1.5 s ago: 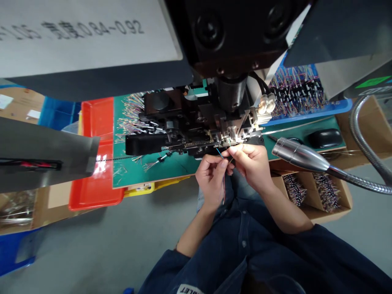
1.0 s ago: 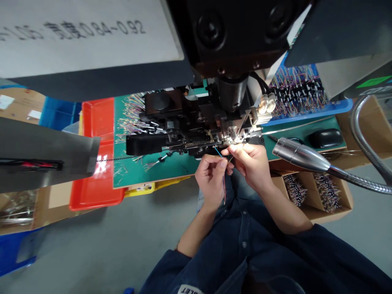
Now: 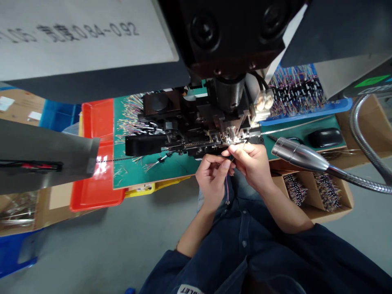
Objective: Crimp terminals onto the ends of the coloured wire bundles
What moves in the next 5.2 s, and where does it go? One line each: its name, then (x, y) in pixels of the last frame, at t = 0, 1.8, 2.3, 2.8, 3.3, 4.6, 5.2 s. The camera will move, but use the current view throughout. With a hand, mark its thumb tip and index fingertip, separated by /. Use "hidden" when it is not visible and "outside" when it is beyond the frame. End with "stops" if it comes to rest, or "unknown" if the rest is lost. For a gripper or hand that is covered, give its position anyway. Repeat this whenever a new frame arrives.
coloured wire bundle with black sleeve: (162, 159) (162, 159) (162, 159) (181, 171) (188, 181) (227, 192) (227, 192)
right hand: (227, 145)/(221, 156) (319, 90)/(313, 83) unknown

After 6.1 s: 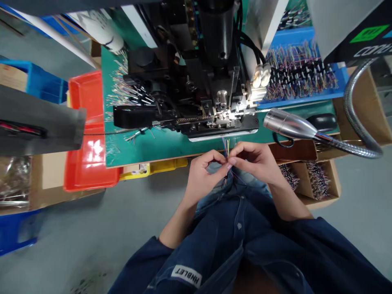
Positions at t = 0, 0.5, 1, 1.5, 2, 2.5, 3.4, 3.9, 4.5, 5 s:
coloured wire bundle with black sleeve: (229, 166) (228, 171) (227, 173) (223, 168) (221, 160) (221, 150) (216, 145) stops
left hand: (232, 164)/(226, 167) (231, 163)/(227, 163) (231, 163)/(226, 163) (226, 154)/(220, 158) (228, 148)/(221, 152) (222, 142)/(219, 146) (217, 137)/(214, 143) (220, 139)/(217, 146) (214, 139)/(215, 143) (213, 137)/(213, 142)
right hand: (229, 161)/(230, 160) (225, 159)/(229, 159) (225, 145)/(230, 149) (231, 137)/(230, 136) (221, 145)/(216, 140) (220, 135)/(215, 134) (221, 122)/(217, 136) (219, 127)/(213, 136) (222, 123)/(218, 139) (221, 120)/(215, 136)

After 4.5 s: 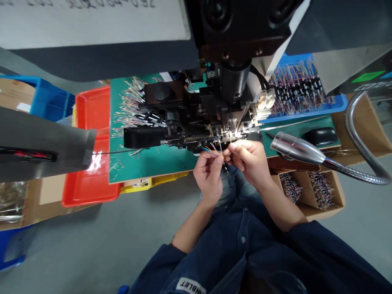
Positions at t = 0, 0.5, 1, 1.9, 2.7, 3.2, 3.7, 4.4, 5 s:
right hand: (228, 142)/(223, 156) (227, 139)/(220, 152) (227, 142)/(221, 153) (223, 145)/(218, 152) (223, 145)/(217, 150) (228, 138)/(222, 151) (222, 146)/(218, 151) stops

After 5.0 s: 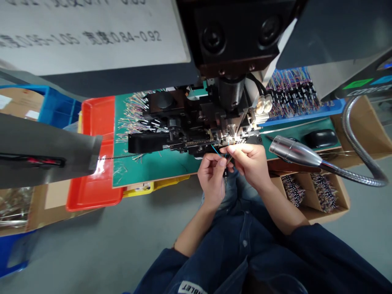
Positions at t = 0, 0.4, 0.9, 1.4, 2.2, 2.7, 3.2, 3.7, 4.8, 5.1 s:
right hand: (226, 146)/(220, 153) (226, 144)/(220, 154) (221, 149)/(218, 154) (228, 147)/(227, 159) (227, 149)/(225, 162) (228, 147)/(221, 156) (227, 144)/(220, 153) (223, 148)/(217, 153) (222, 150)/(220, 158) (225, 147)/(218, 155)

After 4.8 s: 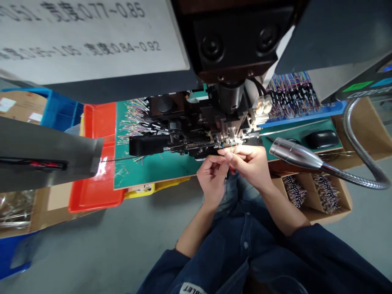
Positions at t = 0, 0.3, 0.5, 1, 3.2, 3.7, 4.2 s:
coloured wire bundle with black sleeve: (141, 158) (141, 158) (141, 158) (141, 158) (141, 158) (155, 163) (167, 168)
left hand: (228, 160)/(226, 164) (229, 160)/(226, 164) (230, 161)/(227, 166) (228, 161)/(225, 164) (230, 180)/(232, 179) (164, 156)/(158, 152) (172, 171)/(164, 170)
right hand: (222, 152)/(220, 160) (225, 149)/(219, 157) (226, 148)/(220, 159) (226, 145)/(221, 157) unknown

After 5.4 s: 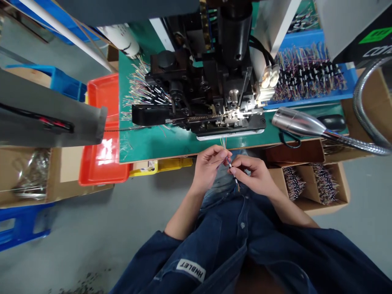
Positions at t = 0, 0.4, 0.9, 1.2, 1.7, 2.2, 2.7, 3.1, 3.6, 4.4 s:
coloured wire bundle with black sleeve: (232, 168) (235, 163) (231, 163) (238, 168) (229, 168) (231, 177) (230, 175) (230, 173) (228, 173) (231, 168)
left hand: (228, 151)/(227, 158) (234, 154)/(232, 156) (236, 158)/(236, 160) (241, 160)/(236, 159) (227, 149)/(223, 154) (237, 158)/(231, 159) (242, 159)/(233, 161) (235, 158)/(227, 161) (242, 162)/(233, 164) (237, 166)/(232, 166)
right hand: (229, 170)/(231, 175) (233, 168)/(231, 172) (235, 154)/(239, 157) (237, 152)/(238, 157) (236, 159)/(229, 155) (236, 160)/(239, 156) (233, 156)/(236, 155) (234, 153)/(236, 155) (233, 154)/(236, 155) (232, 147)/(231, 154)

